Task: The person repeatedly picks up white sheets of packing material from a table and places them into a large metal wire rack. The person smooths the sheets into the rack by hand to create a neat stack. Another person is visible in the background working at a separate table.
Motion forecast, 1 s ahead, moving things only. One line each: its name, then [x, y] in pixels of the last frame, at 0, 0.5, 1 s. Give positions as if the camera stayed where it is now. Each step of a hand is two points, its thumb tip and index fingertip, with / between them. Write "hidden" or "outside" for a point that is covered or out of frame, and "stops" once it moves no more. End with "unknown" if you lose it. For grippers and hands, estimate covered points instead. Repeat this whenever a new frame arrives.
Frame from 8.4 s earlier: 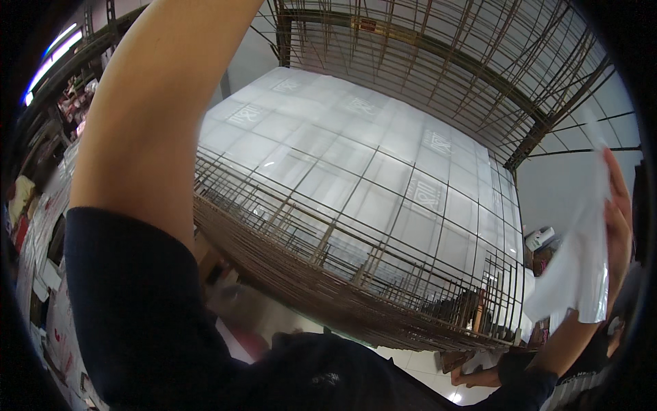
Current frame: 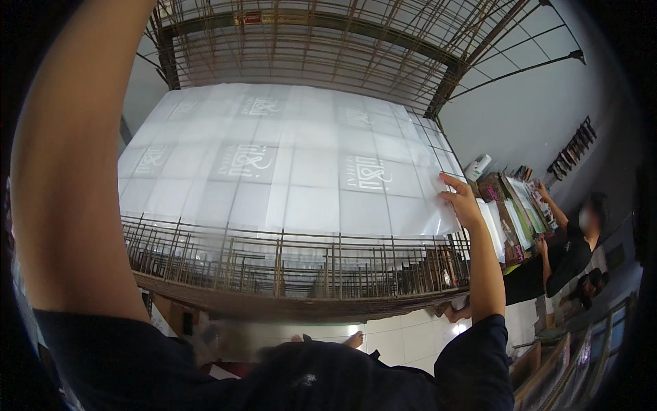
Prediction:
right hand: [442, 197]/[439, 177] [439, 196]/[437, 180] [472, 180]/[476, 167]

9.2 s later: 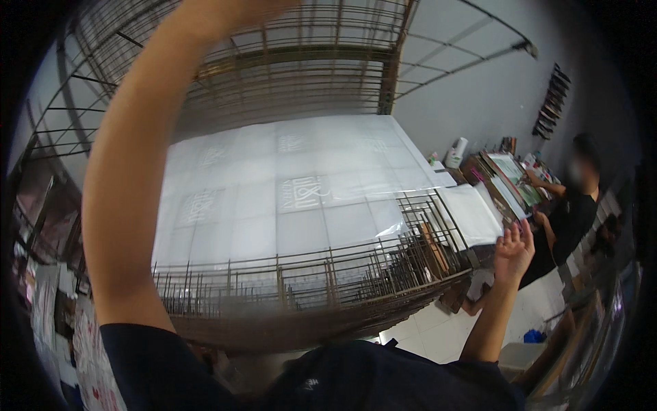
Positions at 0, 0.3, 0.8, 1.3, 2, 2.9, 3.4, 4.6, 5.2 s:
hinged metal wire rack shelf: [262, 57] [261, 175] [308, 176] [228, 203] stops
translucent white printed plastic sheet: hidden hidden hidden [528, 178] [528, 178] [489, 197] [501, 134] [58, 209] [138, 172]
left hand: outside [336, 223]/[325, 213] [327, 306]/[319, 300] [335, 313]/[290, 295] [318, 314]/[268, 295] [338, 293]/[301, 292] [345, 296]/[311, 286] [227, 318]/[198, 303] [227, 321]/[197, 307]
right hand: [528, 230]/[524, 218] [528, 238]/[526, 232] [459, 309]/[459, 312] [445, 287]/[447, 285] [470, 234]/[473, 234] [483, 200]/[490, 202] [504, 72]/[495, 49] [74, 133]/[70, 127] [183, 152]/[187, 141]

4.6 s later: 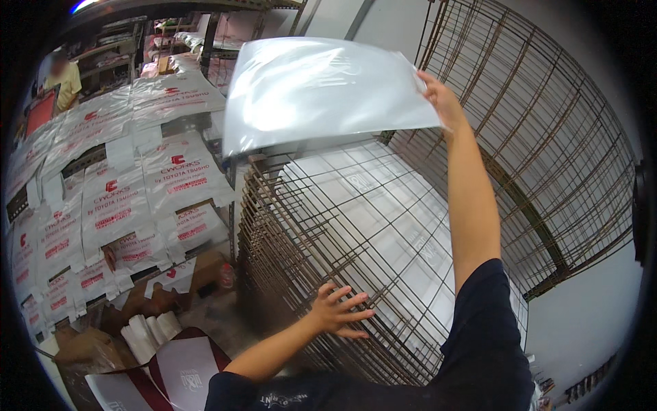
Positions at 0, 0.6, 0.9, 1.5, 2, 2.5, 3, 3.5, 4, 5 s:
translucent white printed plastic sheet: [323, 90] [385, 158] [384, 160] [390, 163] [397, 167] stops
translucent white printed plastic sheet: hidden hidden hidden hidden hidden hidden [555, 410] [555, 410] [511, 403] [579, 362]
left hand: [366, 337]/[374, 312] [363, 338]/[370, 313] [359, 337]/[365, 313] [356, 338]/[361, 314] [353, 337]/[360, 311] [346, 337]/[345, 292] [431, 384]/[441, 346] [451, 389]/[442, 356] [450, 399]/[437, 365] [427, 363]/[421, 329]
right hand: [425, 91]/[414, 76] [422, 189]/[427, 184] [418, 193]/[427, 189] [417, 197]/[422, 198] [461, 176]/[469, 174] [580, 312]/[594, 285] outside outside outside [601, 334]/[607, 315]

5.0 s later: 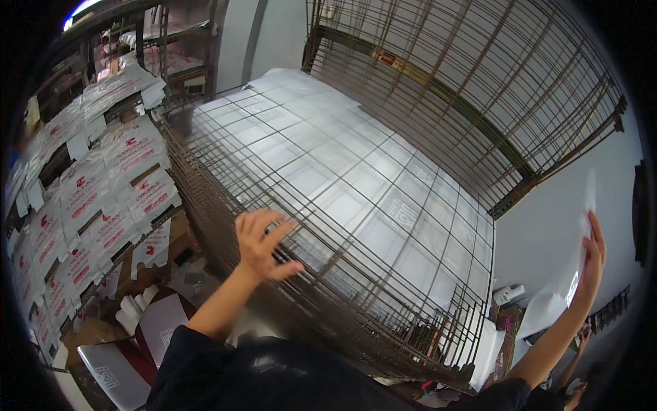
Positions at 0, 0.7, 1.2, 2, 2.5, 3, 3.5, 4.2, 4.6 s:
translucent white printed plastic sheet: [563, 277] [359, 74] [359, 121] [350, 124] [355, 122] stops
left hand: [307, 264]/[292, 223] [273, 250]/[269, 215] [274, 253]/[271, 218] [270, 248]/[266, 217] [269, 248]/[265, 216] [268, 241]/[267, 208] [264, 253]/[250, 207] [375, 312]/[362, 269] [371, 320]/[351, 272]
right hand: [587, 239]/[590, 214] outside [424, 146]/[424, 143] [409, 153]/[409, 149] [423, 141]/[425, 141] [501, 147]/[504, 143] [570, 305]/[575, 296] [432, 371]/[434, 373] [447, 342]/[456, 342]

